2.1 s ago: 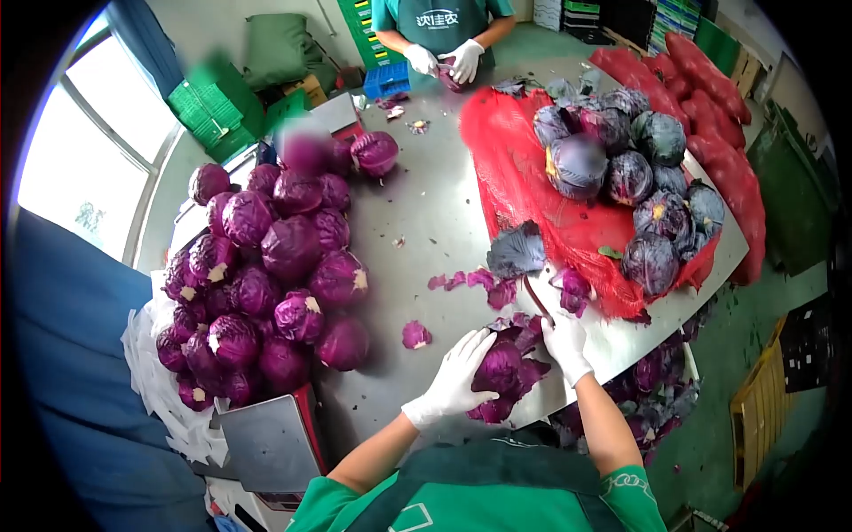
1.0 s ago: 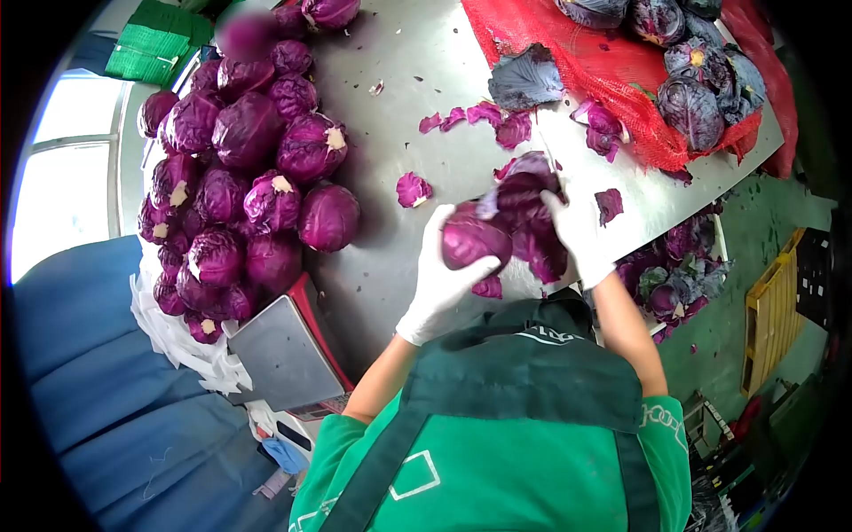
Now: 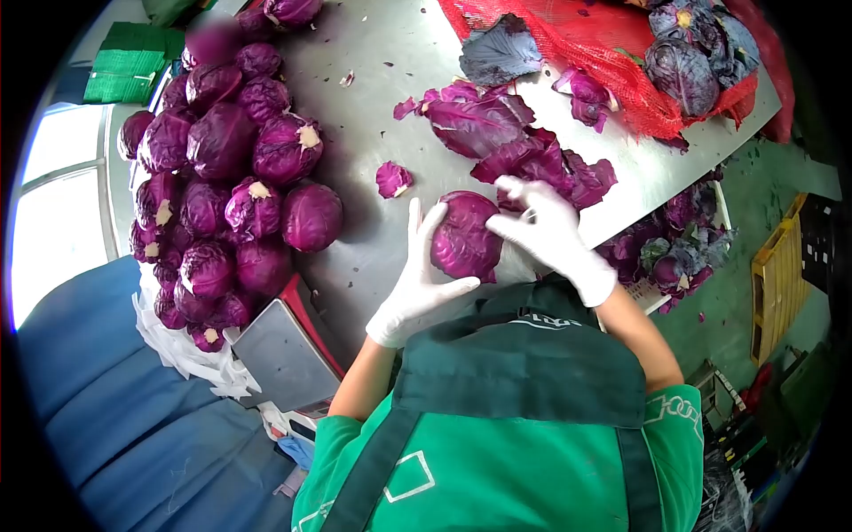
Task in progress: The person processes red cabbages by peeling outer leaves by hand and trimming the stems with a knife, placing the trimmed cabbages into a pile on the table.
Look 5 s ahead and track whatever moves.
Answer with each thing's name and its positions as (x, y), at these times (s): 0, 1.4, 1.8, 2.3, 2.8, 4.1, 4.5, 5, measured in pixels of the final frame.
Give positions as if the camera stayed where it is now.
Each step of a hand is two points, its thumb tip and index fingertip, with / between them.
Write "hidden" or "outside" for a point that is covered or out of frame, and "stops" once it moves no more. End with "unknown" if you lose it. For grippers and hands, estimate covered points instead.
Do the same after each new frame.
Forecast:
red cabbage: (466, 234) (445, 221) (468, 210) (477, 213) (484, 208) (468, 219) (456, 217) (459, 217)
knife with wooden handle: hidden (495, 202) (495, 160) (481, 199) (499, 173) hidden hidden (468, 220)
left hand: (477, 278)/(440, 204) (473, 252)/(411, 196) (483, 246)/(435, 177) (496, 236)/(446, 172) (506, 233)/(454, 178) (497, 253)/(426, 198) (489, 251)/(422, 192) (490, 254)/(433, 180)
right hand: (493, 223)/(501, 188) (474, 210)/(474, 194) (501, 182)/(507, 154) (496, 218)/(500, 173) (509, 202)/(511, 166) (495, 223)/(517, 180) (475, 245)/(487, 202) (473, 243)/(462, 207)

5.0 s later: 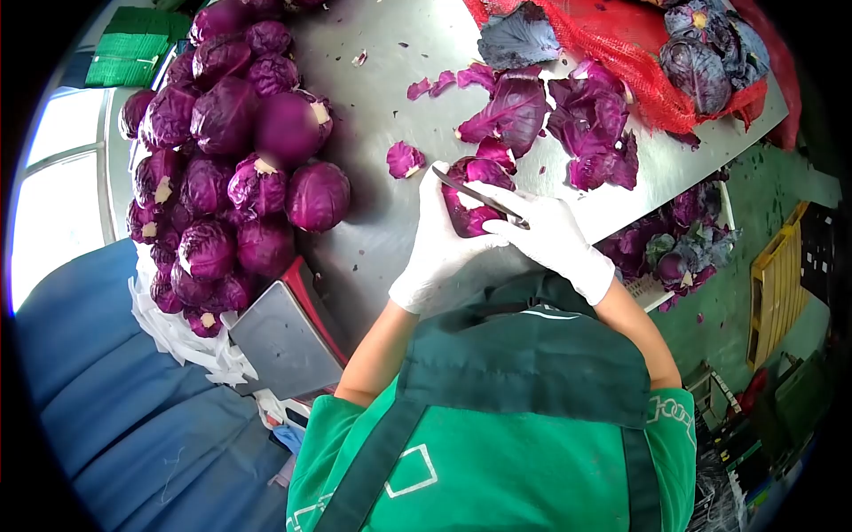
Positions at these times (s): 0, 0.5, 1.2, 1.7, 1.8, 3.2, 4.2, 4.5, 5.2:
red cabbage: (477, 197) (474, 194) (454, 217) (448, 217) (444, 219) (462, 218) (455, 223) (441, 222) (288, 238)
knife with wooden handle: (486, 201) (489, 197) (483, 180) (561, 163) (580, 159) (506, 202) (474, 150) (480, 150) (492, 151)
left hand: (507, 236)/(451, 158) (499, 233)/(447, 159) (473, 257)/(426, 186) (473, 254)/(427, 182) (470, 257)/(417, 185) (470, 256)/(457, 191) (452, 245)/(425, 175) (400, 225)/(414, 194) (289, 249)/(254, 203)
right hand: (490, 225)/(479, 187) (496, 214)/(502, 201) (476, 210)/(485, 189) (543, 201)/(534, 188) (559, 179)/(564, 159) (487, 223)/(496, 208) (476, 206)/(486, 191) (605, 112)/(611, 107) (474, 166)/(468, 159)

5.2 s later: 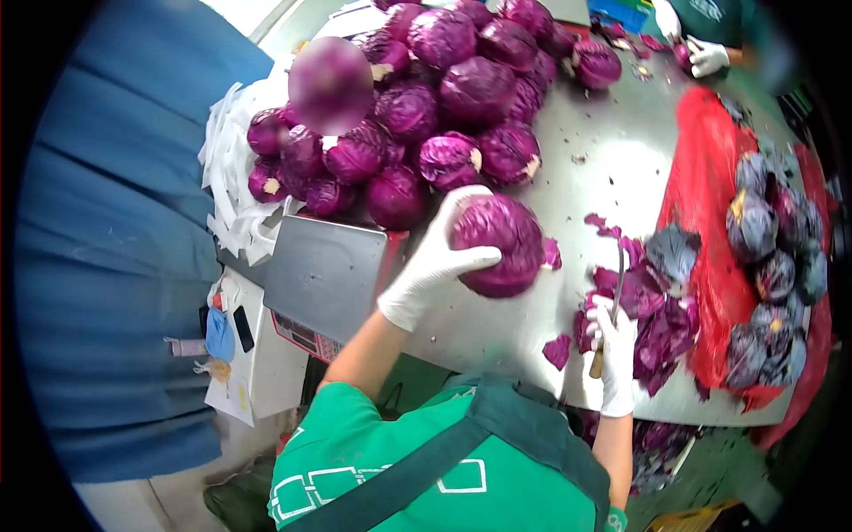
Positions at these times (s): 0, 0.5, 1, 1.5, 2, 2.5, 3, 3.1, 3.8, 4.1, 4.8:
red cabbage: (497, 245) (317, 67) (315, 65) hidden hidden hidden hidden hidden hidden hidden hidden
red cabbage: (747, 356) (747, 356) (747, 356) (747, 356) (747, 356) (747, 356) (747, 356) (747, 356) (742, 367) (716, 355) (613, 334)
knife with wooden handle: (614, 309) (611, 326) (609, 304) (639, 355) (641, 378) (642, 399) (681, 379) (677, 384) (693, 460) (728, 409) (656, 357)
bunch of purple cabbage leaves: (655, 326) (655, 326) (655, 326) (684, 354) (723, 439) (707, 406) (714, 417) (714, 417) hidden hidden hidden
left hand: (501, 256)/(489, 192) (349, 93)/(315, 55) (333, 60)/(298, 59) outside outside outside (648, 246)/(647, 205) (637, 268)/(646, 237) (760, 382)/(765, 359) (702, 369)/(730, 339) (616, 362)/(629, 298)
right hand: (598, 308)/(594, 299) (603, 319)/(596, 315) (584, 308)/(586, 289) (646, 337)/(659, 323) (535, 325)/(532, 320) (649, 391)/(656, 379) (674, 365)/(684, 353) (673, 370)/(683, 361) (697, 445)/(703, 440) (729, 397)/(733, 387) (649, 348)/(650, 333)

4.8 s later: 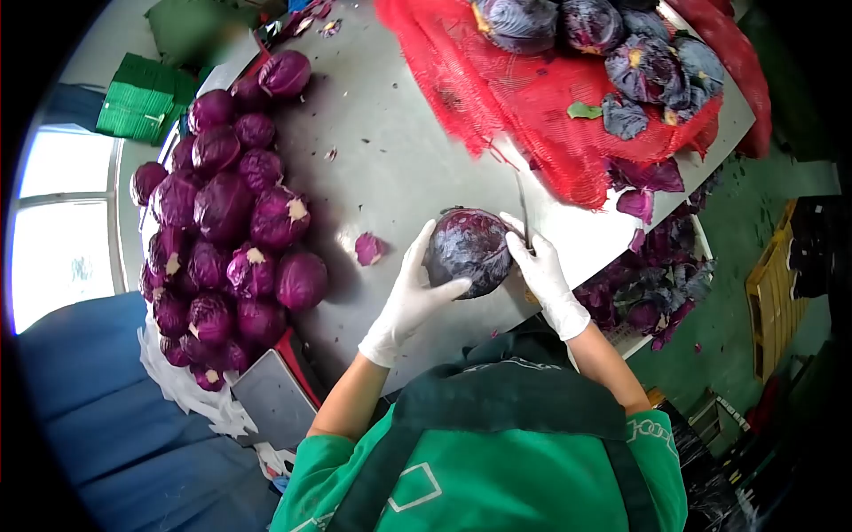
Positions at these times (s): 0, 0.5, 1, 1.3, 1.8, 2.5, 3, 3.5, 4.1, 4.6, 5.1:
red cabbage: (467, 253) (475, 245) (455, 247) (450, 245) (451, 239) (447, 249) (456, 252) (439, 252) (448, 246) (457, 250) (466, 255)
knife with wooden handle: (526, 229) (497, 224) (543, 182) (511, 267) (494, 249) (496, 243) hidden hidden (440, 227) (468, 196) (492, 170)
left hand: (467, 286)/(431, 222) (488, 281)/(467, 205) (473, 275)/(436, 217) (462, 266)/(424, 209) (463, 256)/(424, 200) (427, 244)/(417, 207) (460, 251)/(440, 207) (425, 244)/(409, 212) (442, 239)/(424, 201) (455, 249)/(434, 199) (463, 259)/(447, 204)
right hand: (504, 233)/(499, 215) (499, 238)/(506, 216) (543, 223)/(549, 183) (506, 274)/(515, 267) (496, 261)/(504, 246) (495, 254)/(487, 205) (495, 276)/(502, 244) (531, 204)/(527, 196) (464, 239)/(450, 203) (487, 233)/(474, 200) (504, 179)/(501, 172)

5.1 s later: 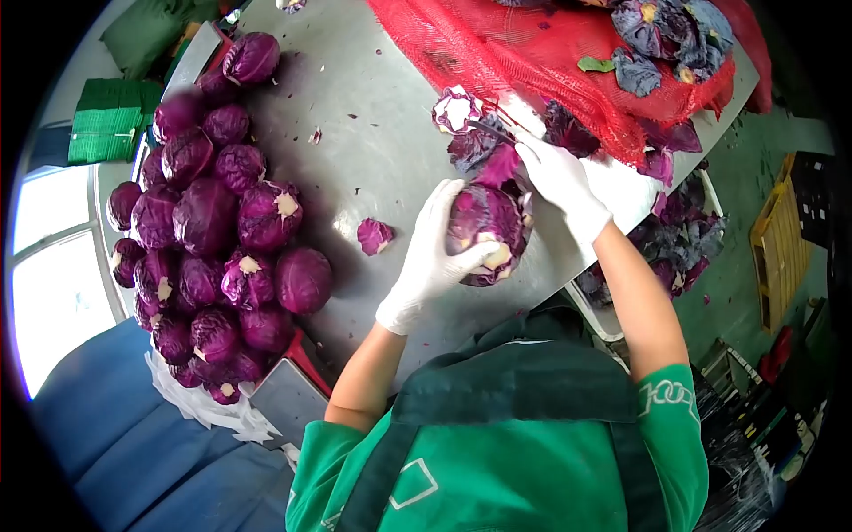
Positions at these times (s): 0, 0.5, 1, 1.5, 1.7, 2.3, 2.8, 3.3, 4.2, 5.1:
red cabbage: (485, 234) (459, 239) (464, 241) (459, 239) (457, 239) (455, 239) (454, 234) (456, 231) (465, 248) (458, 242)
knife with wooden handle: (503, 136) (507, 152) (510, 167) (482, 209) (481, 212) (478, 220) (476, 227) hidden hidden hidden
curled purple cabbage leaf: hidden (509, 197) (528, 191) (506, 161) stops
left hand: (485, 241)/(461, 181) (459, 245)/(421, 198) (465, 245)/(422, 207) (463, 254)/(431, 197) (459, 254)/(427, 195) (470, 264)/(426, 206) (463, 238)/(419, 190) (473, 235)/(424, 188) (469, 273)/(446, 201) (465, 257)/(438, 188)
right hand: (519, 146)/(513, 138) (516, 261)/(520, 224) (536, 187)/(535, 177) (477, 223)/(473, 196) (496, 167)/(505, 165) (520, 248)/(515, 217) (497, 249)/(492, 204) (495, 222)/(484, 184) (488, 189)/(489, 178) (468, 211)/(472, 183)

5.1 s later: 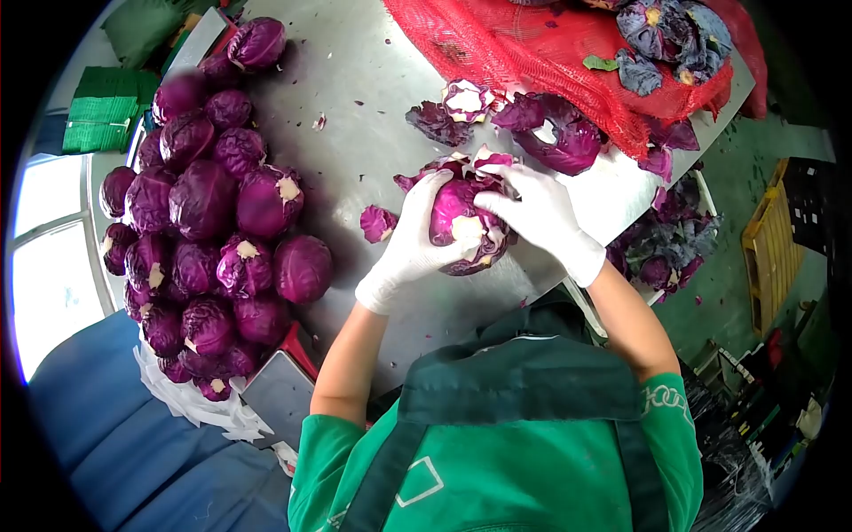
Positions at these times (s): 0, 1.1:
red cabbage: (469, 226) (450, 230)
left hand: (476, 241)/(449, 172) (456, 266)/(418, 189)
right hand: (481, 194)/(484, 168) (529, 198)/(532, 195)

